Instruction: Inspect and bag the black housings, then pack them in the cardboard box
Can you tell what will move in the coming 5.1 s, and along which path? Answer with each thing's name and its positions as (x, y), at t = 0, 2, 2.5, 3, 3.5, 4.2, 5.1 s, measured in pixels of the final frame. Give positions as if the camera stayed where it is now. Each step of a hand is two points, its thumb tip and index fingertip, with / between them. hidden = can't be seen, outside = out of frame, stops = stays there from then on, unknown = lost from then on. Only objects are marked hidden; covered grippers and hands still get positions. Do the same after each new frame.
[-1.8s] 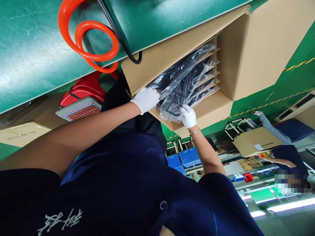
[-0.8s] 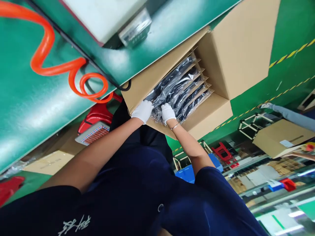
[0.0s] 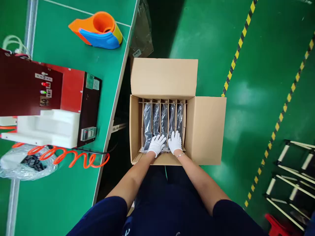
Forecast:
open cardboard box: (162, 128) (163, 132) (168, 144) (169, 142) (161, 131) (162, 130) (162, 127)
bagged black housing: (147, 125) (147, 125) (157, 130) (160, 131) (155, 125) (155, 128) (152, 122)
bagged black housing: (157, 123) (158, 130) (162, 137) (162, 128) stops
left hand: (164, 145)/(167, 139) (189, 157)/(186, 152) (163, 147)/(163, 141) (167, 123)/(164, 119) (157, 122)/(157, 120) (162, 119)/(159, 116) (157, 118)/(154, 116)
right hand: (170, 140)/(172, 133) (193, 130)/(192, 129) (202, 158)/(202, 150) (203, 156)/(206, 156) (202, 149)/(201, 151) (204, 147)/(196, 148) (211, 144)/(200, 147)

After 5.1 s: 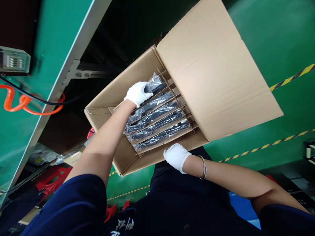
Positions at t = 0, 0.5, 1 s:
left hand: (151, 95)/(150, 89) (156, 107)/(156, 101) unknown

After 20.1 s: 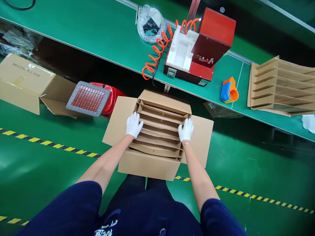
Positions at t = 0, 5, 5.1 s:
slotted cardboard divider: (159, 130) (95, 8) (95, 8)
left hand: (142, 123)/(139, 115) outside/(87, 4) unknown
right hand: (180, 126)/(185, 120) outside/(129, 6) outside

